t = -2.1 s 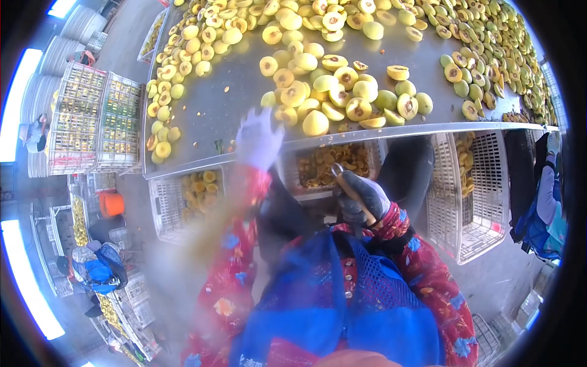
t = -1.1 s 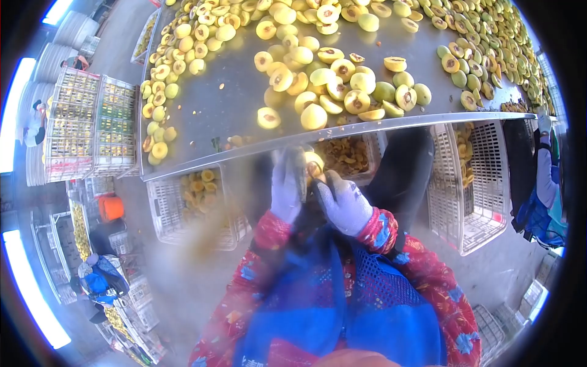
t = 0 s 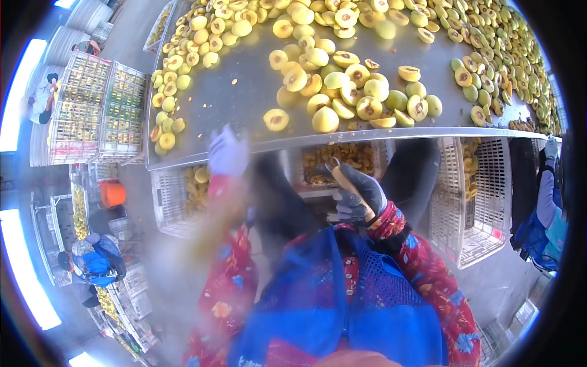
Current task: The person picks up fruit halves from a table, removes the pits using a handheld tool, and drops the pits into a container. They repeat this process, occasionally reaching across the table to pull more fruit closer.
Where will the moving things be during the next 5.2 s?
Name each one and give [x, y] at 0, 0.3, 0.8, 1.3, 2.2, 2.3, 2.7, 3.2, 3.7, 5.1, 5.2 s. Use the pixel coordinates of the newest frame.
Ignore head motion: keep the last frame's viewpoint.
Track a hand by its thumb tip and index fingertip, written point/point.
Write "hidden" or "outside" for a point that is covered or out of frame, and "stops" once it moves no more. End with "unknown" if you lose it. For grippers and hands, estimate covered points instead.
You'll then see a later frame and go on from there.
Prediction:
wooden-handled pitting tool: [348, 185] [350, 186] [332, 186] [339, 201] [363, 185] [364, 184] [383, 179] [356, 160] [358, 150] [342, 192] [352, 190]
yellow peach half: [276, 119] [287, 117] [318, 168] [327, 170] [212, 168] [196, 171] hidden hidden hidden hidden hidden
yellow peach half: [325, 120] [325, 120] [325, 120] [325, 120] [325, 120] [325, 120] [323, 114] [335, 157] [306, 142] [327, 166] [301, 162]
left hand: [246, 131]/[225, 126] [285, 115]/[277, 106] [307, 155]/[312, 149] [311, 166]/[315, 158] [218, 168]/[198, 166] [234, 156]/[212, 150] [321, 107]/[316, 103] [321, 153]/[323, 142] [306, 151]/[298, 129] [310, 150]/[329, 152] [282, 152]/[304, 152]
right hand: [349, 164]/[330, 176] [347, 175]/[336, 188] [324, 191]/[333, 186] [337, 184]/[331, 200] [365, 166]/[344, 170] [366, 165]/[345, 167] [387, 159]/[364, 166] [336, 173]/[347, 149] [359, 122]/[345, 125] [343, 178]/[328, 185] [358, 170]/[349, 194]

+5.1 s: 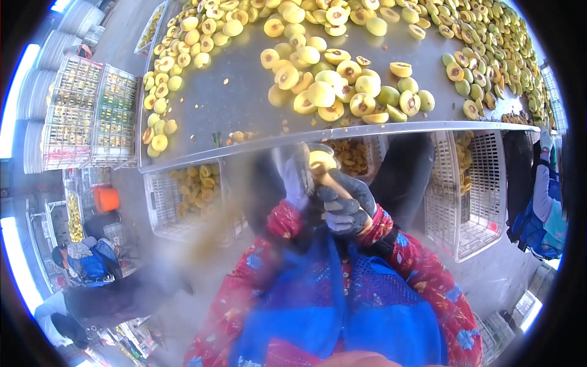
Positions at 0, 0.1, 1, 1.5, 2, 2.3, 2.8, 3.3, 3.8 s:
wooden-handled pitting tool: [337, 188] [346, 185] [349, 165] [330, 180] [340, 201] [342, 197] [327, 191] [350, 192] [343, 160]
yellow peach half: [321, 162] [295, 159] hidden hidden hidden hidden hidden hidden hidden
yellow peach half: [305, 102] [305, 102] [304, 126] [317, 165] [325, 167] [326, 170] [316, 177] hidden hidden
yellow peach half: [321, 94] [321, 94] [321, 94] [321, 94] [321, 94] [321, 94] [321, 94] [321, 94] [307, 126]
left hand: [303, 147]/[322, 148] [275, 150]/[297, 149] [289, 142]/[285, 121] [308, 160]/[309, 147] [313, 159]/[317, 154] [324, 158]/[332, 156] [311, 171]/[315, 169] [280, 128]/[258, 122] [284, 143]/[284, 132]
right hand: [337, 174]/[323, 181] [352, 164]/[344, 189] [349, 164]/[342, 175] [324, 185]/[328, 188] [330, 178]/[327, 194] [335, 175]/[329, 194] [323, 197]/[335, 193] [341, 170]/[334, 181] [343, 169]/[344, 163]

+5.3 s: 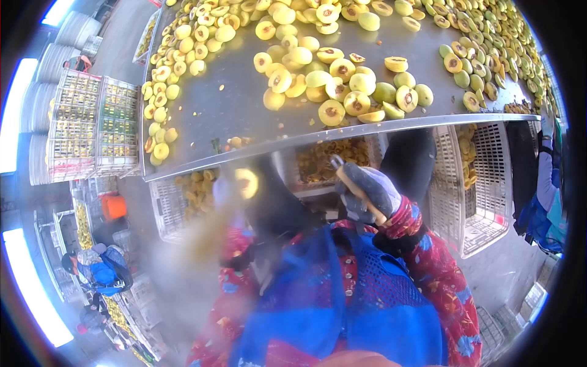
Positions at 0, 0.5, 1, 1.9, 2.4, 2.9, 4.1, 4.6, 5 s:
wooden-handled pitting tool: [354, 187] [314, 162] [350, 157] [321, 176] [331, 196] [345, 193] [322, 177] [318, 183] [318, 184]
yellow peach half: [245, 183] [307, 165] hidden hidden hidden hidden hidden hidden hidden
yellow peach half: [280, 80] [280, 80] [280, 80] [301, 165] [307, 168] [247, 187] hidden hidden hidden
yellow peach half: [273, 98] [273, 98] [273, 98] [273, 98] [273, 98] [273, 98] [300, 160] [307, 167] [307, 167]
left hand: [234, 167]/[238, 166] [289, 167]/[295, 162] [225, 154]/[206, 145] [281, 146]/[301, 148] [297, 162]/[308, 154] [238, 181]/[235, 184] [295, 164]/[299, 145] [292, 163]/[296, 148] [294, 165]/[299, 153]
right hand: [348, 165]/[340, 188] [299, 177]/[313, 159] [334, 166]/[349, 150] [317, 186]/[326, 175] [326, 177]/[322, 196] [342, 174]/[334, 193] [318, 186]/[325, 176] [314, 190]/[318, 193] [314, 190]/[321, 189]

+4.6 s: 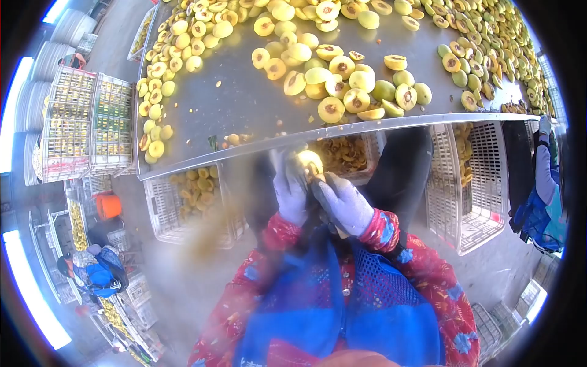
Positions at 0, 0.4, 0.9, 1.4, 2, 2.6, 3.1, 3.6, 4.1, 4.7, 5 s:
wooden-handled pitting tool: [320, 181] [320, 181] [326, 180] [321, 185] [334, 206] [315, 190] [332, 179] [352, 183] [365, 158] [332, 174] [345, 184]
yellow peach half: [331, 109] [331, 109] [331, 109] [331, 109] [331, 109] [331, 109] [331, 109] [331, 109] [329, 107] [324, 156] [323, 154]
yellow peach half: [309, 164] [309, 164] [316, 164] [311, 169] [317, 175] [300, 181] hidden hidden hidden hidden hidden
left hand: [293, 160]/[297, 145] [295, 163]/[299, 150] [304, 166]/[305, 153] [308, 171]/[301, 155] [319, 160]/[328, 161] [287, 165]/[295, 162] [202, 189]/[185, 186] [324, 166]/[326, 145] [337, 114]/[329, 98] [306, 144]/[323, 149] [300, 146]/[309, 145]
right hand: [316, 188]/[320, 191] [315, 188]/[323, 187] [321, 186]/[322, 190] [316, 192]/[324, 188] [326, 187]/[319, 202] [306, 202]/[314, 191] [321, 167]/[317, 167] [351, 163]/[340, 181] [363, 166]/[361, 163] [327, 184]/[332, 178] [346, 166]/[340, 182]

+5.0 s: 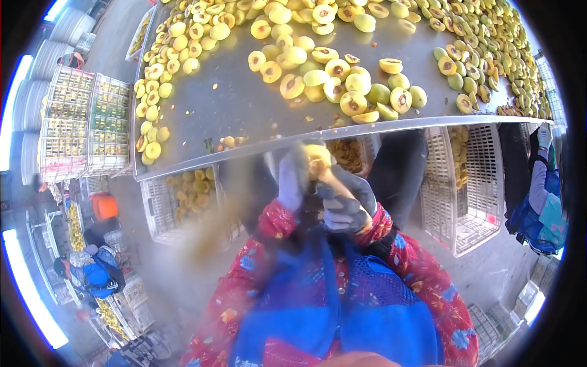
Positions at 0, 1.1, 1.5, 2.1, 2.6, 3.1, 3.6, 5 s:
wooden-handled pitting tool: [338, 187] [319, 163] [317, 179] [325, 170] [332, 181] [323, 191] hidden [346, 184]
yellow peach half: [292, 86] [301, 149] [308, 161] [317, 165] [298, 163] [310, 165] hidden hidden
yellow peach half: [271, 72] [271, 72] [271, 72] [271, 72] [271, 72] [271, 72] [271, 72] [279, 82]
left hand: [294, 150]/[303, 148] [297, 154]/[290, 130] [288, 155]/[288, 143] [310, 170]/[319, 157] [307, 173]/[300, 152] [305, 174]/[304, 155] [314, 158]/[315, 150] [280, 79]/[265, 70]
right hand: [339, 169]/[332, 185] [316, 176]/[323, 162] [312, 188]/[317, 188] [314, 187]/[327, 168] [331, 191]/[334, 186] [314, 202]/[317, 192] [322, 190]/[319, 193] [341, 171]/[332, 182]

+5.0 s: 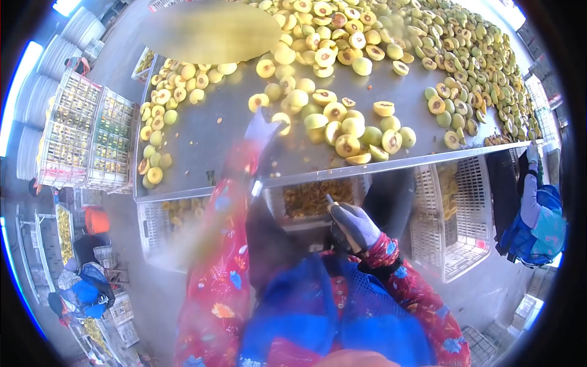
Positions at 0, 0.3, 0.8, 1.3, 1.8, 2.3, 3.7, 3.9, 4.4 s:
wooden-handled pitting tool: [339, 220] [313, 199] [325, 211] [336, 223] [348, 235] [344, 232] [346, 222] [344, 218] [353, 215]
yellow peach half: [281, 123] [296, 182] [307, 191] [318, 200] [328, 208] [324, 208] [245, 207] hidden hidden
left hand: [282, 120]/[269, 110] [284, 172]/[294, 165] [293, 191]/[288, 177] [302, 193]/[298, 175] [329, 203]/[329, 194] [320, 192]/[329, 199] [240, 202]/[233, 193] [212, 197]/[196, 189] [306, 131]/[305, 119]
right hand: [335, 208]/[327, 218] [311, 210]/[319, 195] [312, 230]/[314, 220] [352, 235]/[334, 237] [341, 215]/[335, 229] [336, 215]/[330, 228] [347, 204]/[328, 206] [344, 201]/[325, 203] [350, 200]/[339, 207]

